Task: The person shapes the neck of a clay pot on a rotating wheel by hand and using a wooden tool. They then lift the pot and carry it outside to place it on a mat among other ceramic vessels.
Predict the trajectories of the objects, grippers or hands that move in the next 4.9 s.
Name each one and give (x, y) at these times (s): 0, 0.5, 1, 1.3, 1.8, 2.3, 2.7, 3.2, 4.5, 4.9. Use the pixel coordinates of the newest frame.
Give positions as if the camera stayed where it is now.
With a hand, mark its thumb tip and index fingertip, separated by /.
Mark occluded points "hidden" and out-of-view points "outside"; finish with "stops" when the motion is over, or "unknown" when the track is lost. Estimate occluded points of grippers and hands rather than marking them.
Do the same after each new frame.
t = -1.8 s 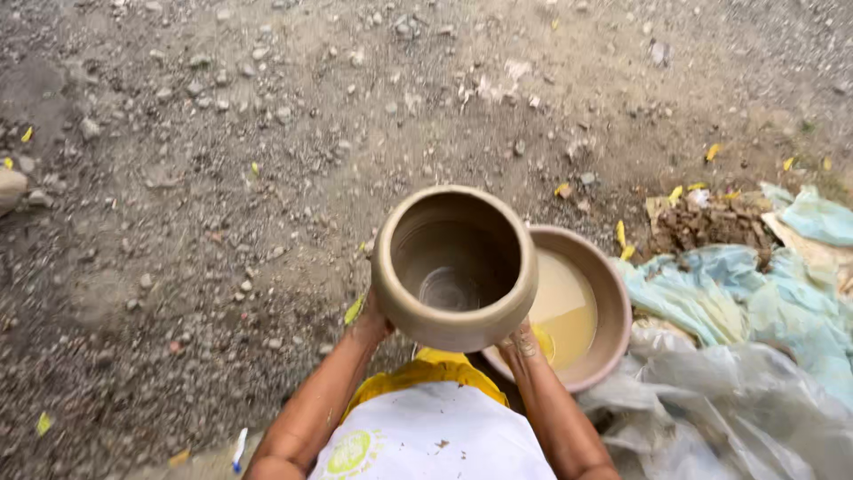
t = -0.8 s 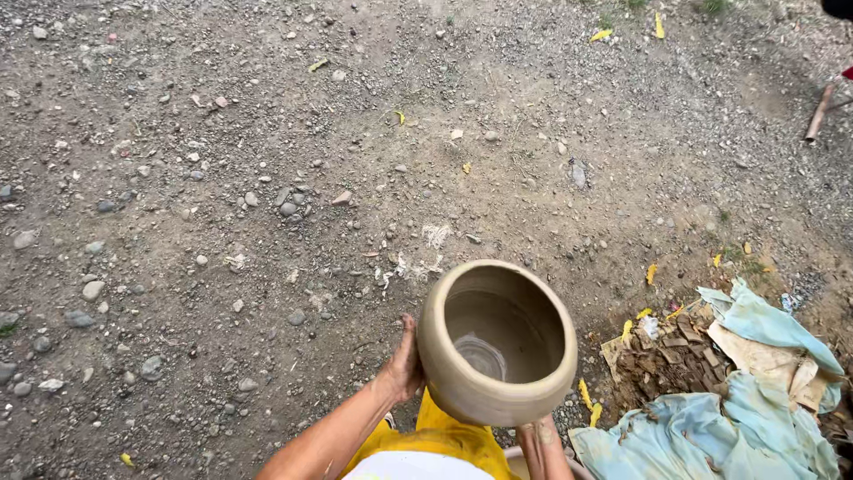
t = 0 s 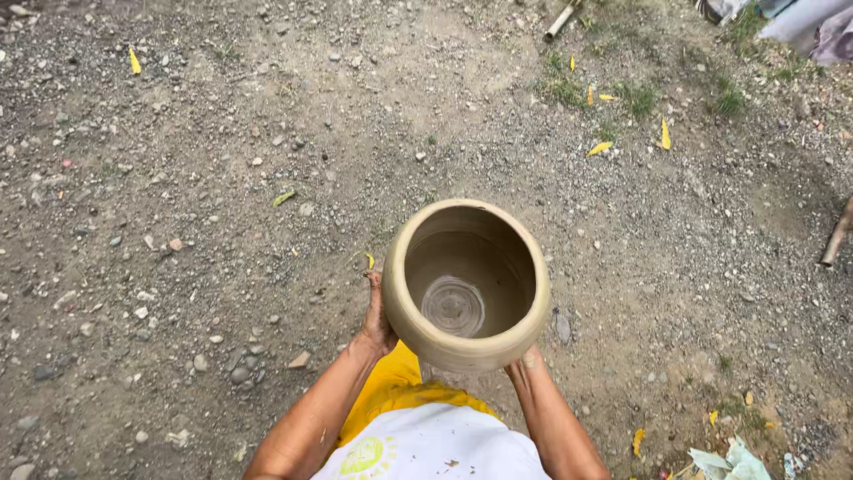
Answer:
round clay pot: (465, 285) (529, 63) outside outside outside outside outside outside outside outside
left hand: (369, 277)/(410, 269) (442, 39)/(476, 56) outside outside outside outside outside outside outside outside
right hand: (519, 299)/(500, 288) (553, 82)/(535, 87) outside outside outside outside outside outside outside outside

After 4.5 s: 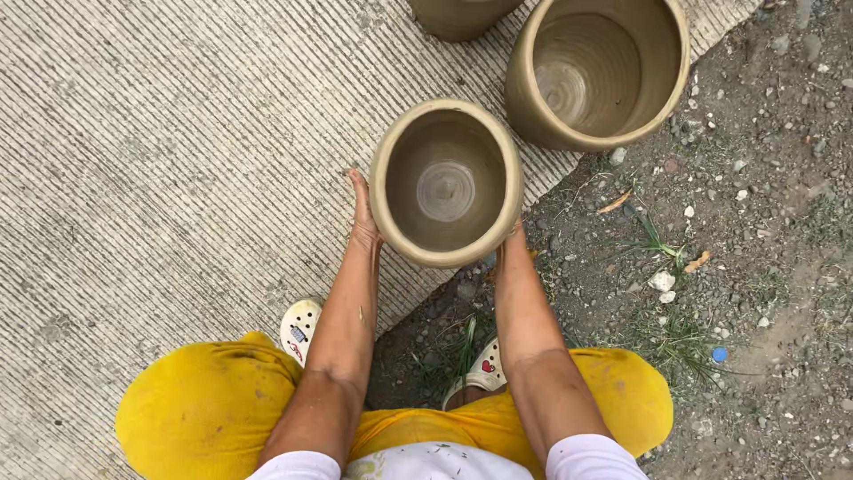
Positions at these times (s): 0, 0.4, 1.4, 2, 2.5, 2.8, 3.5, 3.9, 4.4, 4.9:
round clay pot: (445, 184) (453, 191) (463, 188) stops
left hand: (349, 175)/(393, 169) (347, 166)/(388, 157) (408, 95)/(443, 120) (337, 60)/(332, 51) (348, 115)/(359, 100) (349, 117)/(358, 113) (353, 217)/(353, 217) (380, 358)/(380, 346) (278, 156)/(282, 157) (255, 87)/(255, 102)
right hand: (507, 166)/(488, 159) (515, 156)/(497, 150) (515, 227)/(500, 211) (533, 246)/(531, 233) (560, 248)/(558, 240) (562, 250)/(561, 243) (573, 239)/(572, 229) (568, 228)/(561, 219) (560, 214)/(537, 200) (557, 219)/(542, 209)

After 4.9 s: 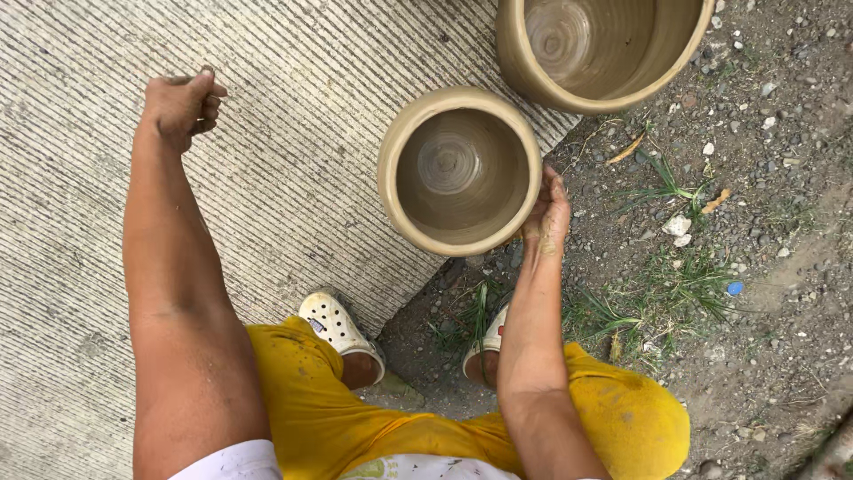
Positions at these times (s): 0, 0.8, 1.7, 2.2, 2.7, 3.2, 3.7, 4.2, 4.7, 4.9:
left hand: (213, 84)/(218, 99) outside outside outside outside outside outside outside outside outside
right hand: (561, 179)/(545, 168) outside outside outside outside outside outside outside outside outside

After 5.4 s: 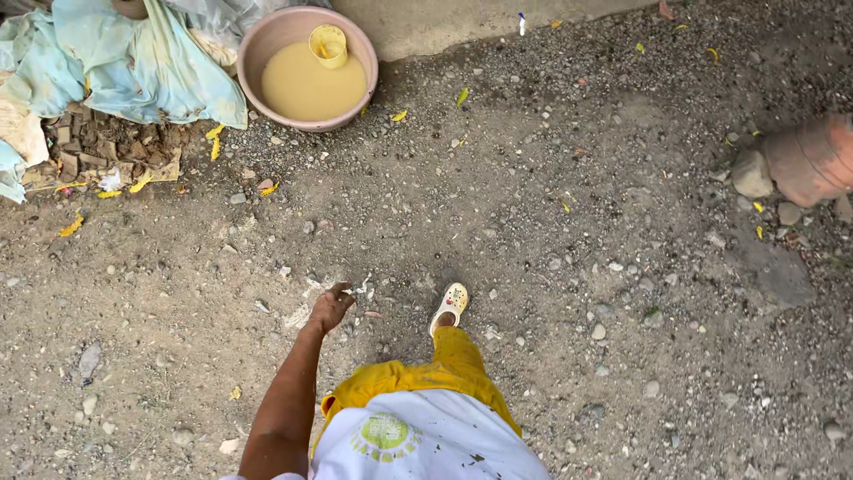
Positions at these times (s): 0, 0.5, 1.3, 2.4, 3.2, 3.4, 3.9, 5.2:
left hand: (357, 291)/(350, 278) (389, 242)/(380, 250) outside/(410, 5) outside outside outside outside outside
right hand: (530, 415)/(528, 417) (590, 178)/(588, 179) outside/(563, 4) outside outside outside outside outside

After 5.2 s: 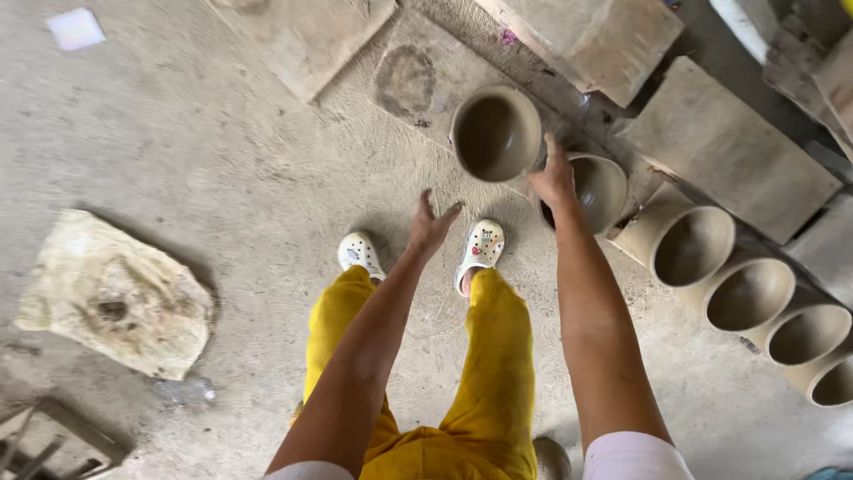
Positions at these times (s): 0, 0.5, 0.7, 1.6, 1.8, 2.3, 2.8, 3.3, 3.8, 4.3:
flared clay bowl: (496, 133) (500, 135) (483, 141) outside outside outside outside hidden outside outside
left hand: (460, 203)/(425, 186) (472, 162)/(442, 132) (458, 176)/(437, 147) outside outside outside outside outside outside outside
right hand: (524, 172)/(551, 132) (530, 132)/(534, 108) (524, 137)/(532, 112) outside/(247, 422) outside outside outside unknown

